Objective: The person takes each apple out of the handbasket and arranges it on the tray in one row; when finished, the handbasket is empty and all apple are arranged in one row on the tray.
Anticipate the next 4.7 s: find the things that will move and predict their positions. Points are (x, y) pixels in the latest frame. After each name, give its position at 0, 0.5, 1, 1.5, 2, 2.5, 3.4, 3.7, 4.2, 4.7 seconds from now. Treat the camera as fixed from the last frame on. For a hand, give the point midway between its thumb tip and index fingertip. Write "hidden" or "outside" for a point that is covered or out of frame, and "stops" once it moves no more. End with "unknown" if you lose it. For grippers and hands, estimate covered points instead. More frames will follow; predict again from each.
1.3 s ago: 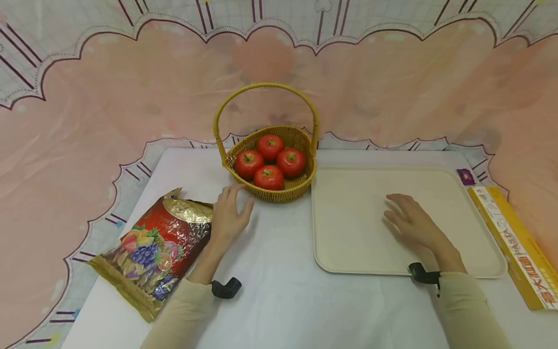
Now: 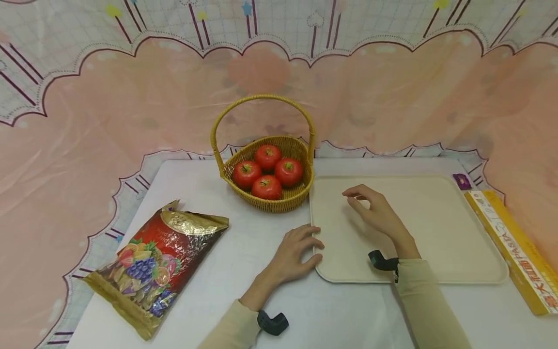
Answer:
right hand: (339, 198) (325, 195) (331, 193) (317, 194) (298, 185) (290, 179) (280, 177) (278, 176) (272, 176) (271, 177)

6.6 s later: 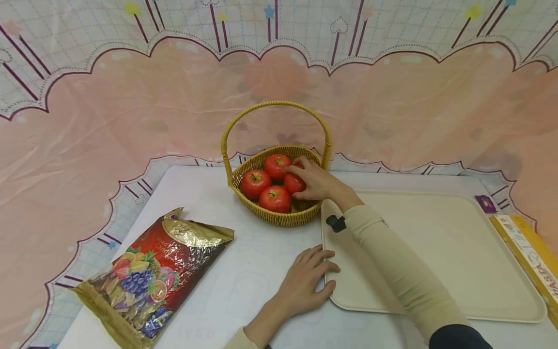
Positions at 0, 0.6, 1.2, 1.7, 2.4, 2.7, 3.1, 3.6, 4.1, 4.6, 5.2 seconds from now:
red apple: (296, 180) (297, 182) (302, 186) (306, 186) (311, 185) (315, 185) (321, 185) (330, 187) (340, 189) (345, 197) (346, 210)
right hand: (282, 184) (284, 187) (289, 191) (293, 191) (297, 192) (300, 193) (307, 193) (316, 195) (324, 196) (329, 204) (330, 213)

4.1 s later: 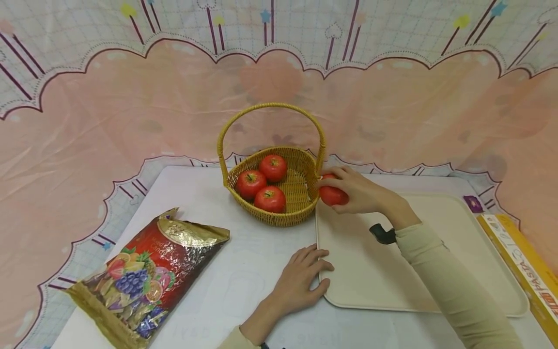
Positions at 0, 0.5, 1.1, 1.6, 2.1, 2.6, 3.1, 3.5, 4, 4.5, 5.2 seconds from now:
red apple: (334, 190) (338, 198) (339, 210) stops
right hand: (318, 197) (324, 204) (325, 214) (324, 216) (321, 210) (316, 202) (301, 197) (290, 201) (277, 202) (268, 204) (260, 211)

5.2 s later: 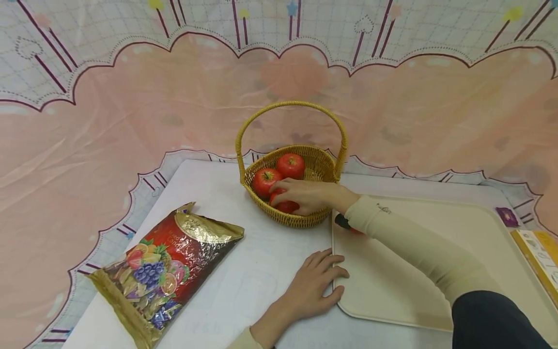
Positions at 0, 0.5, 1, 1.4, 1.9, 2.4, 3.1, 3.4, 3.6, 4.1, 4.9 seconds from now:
red apple: (285, 200) (285, 200) (284, 200) (286, 199) (296, 195) (306, 190) (318, 187) (322, 186) (326, 186) (336, 184) (355, 187)
right hand: (276, 211) (274, 210) (274, 210) (275, 210) (282, 202) (292, 197) (305, 193) (308, 193) (310, 193) (321, 192) (338, 194)

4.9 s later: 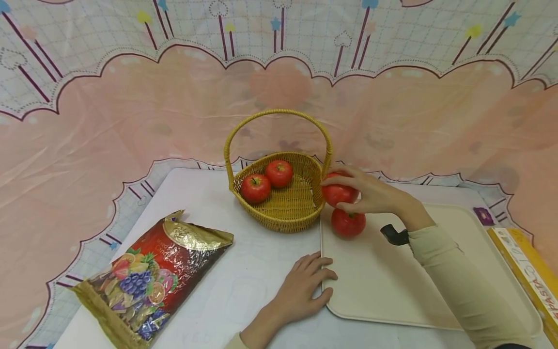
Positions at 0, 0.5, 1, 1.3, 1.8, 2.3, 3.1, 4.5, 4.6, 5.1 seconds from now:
red apple: (340, 190) (350, 191) (363, 197) (372, 200) (384, 204) (385, 209) (382, 219) stops
right hand: (324, 197) (336, 198) (349, 201) (357, 202) (368, 205) (369, 209) (364, 218) (365, 213) (365, 212) (356, 204)

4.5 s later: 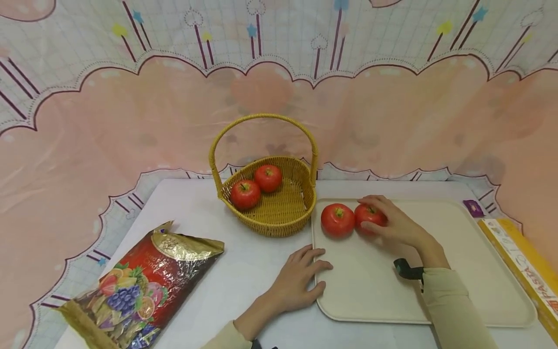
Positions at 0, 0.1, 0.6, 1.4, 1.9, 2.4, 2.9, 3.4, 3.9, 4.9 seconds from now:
right hand: (355, 213) (355, 211) (344, 204) (312, 195) (293, 187) (280, 181) (273, 178) (265, 176) (260, 177) (255, 181)

